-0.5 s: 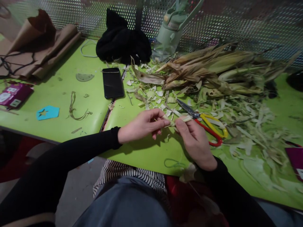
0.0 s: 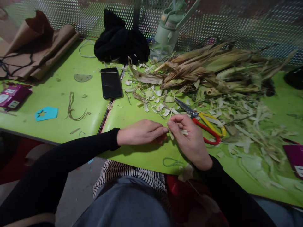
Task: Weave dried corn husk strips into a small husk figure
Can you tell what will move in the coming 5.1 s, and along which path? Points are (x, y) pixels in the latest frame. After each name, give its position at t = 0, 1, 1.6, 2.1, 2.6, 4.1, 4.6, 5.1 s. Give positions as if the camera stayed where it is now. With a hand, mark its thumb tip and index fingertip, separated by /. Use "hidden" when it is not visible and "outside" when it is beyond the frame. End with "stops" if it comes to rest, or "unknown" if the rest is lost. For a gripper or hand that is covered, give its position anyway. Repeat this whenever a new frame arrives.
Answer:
small pale woven corn husk piece: (170, 131) (167, 133) (175, 136) (174, 127) (171, 122) (170, 134) (163, 128) (154, 127)
left hand: (171, 128)/(162, 139) (172, 139)/(161, 143) (174, 140)/(163, 145) (174, 127)/(166, 138) (170, 125)/(160, 135) (169, 123)/(165, 128) (169, 121)/(165, 119) (156, 122)/(157, 122)
right hand: (167, 121)/(169, 123) (165, 129)/(177, 141) (176, 121)/(181, 138) (180, 121)/(179, 136) (166, 126)/(170, 125) (178, 120)/(173, 119) (166, 126)/(164, 126) (188, 118)/(187, 121)

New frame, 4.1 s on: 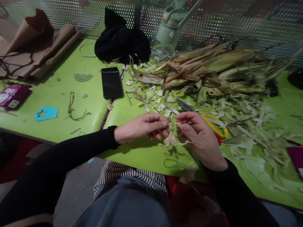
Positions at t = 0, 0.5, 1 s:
small pale woven corn husk piece: (171, 135) (165, 129) (155, 127)
left hand: (170, 123)/(167, 129) (170, 122)/(166, 119) (157, 123)/(158, 123)
right hand: (179, 121)/(174, 120) (167, 126)/(165, 127) (190, 119)/(189, 122)

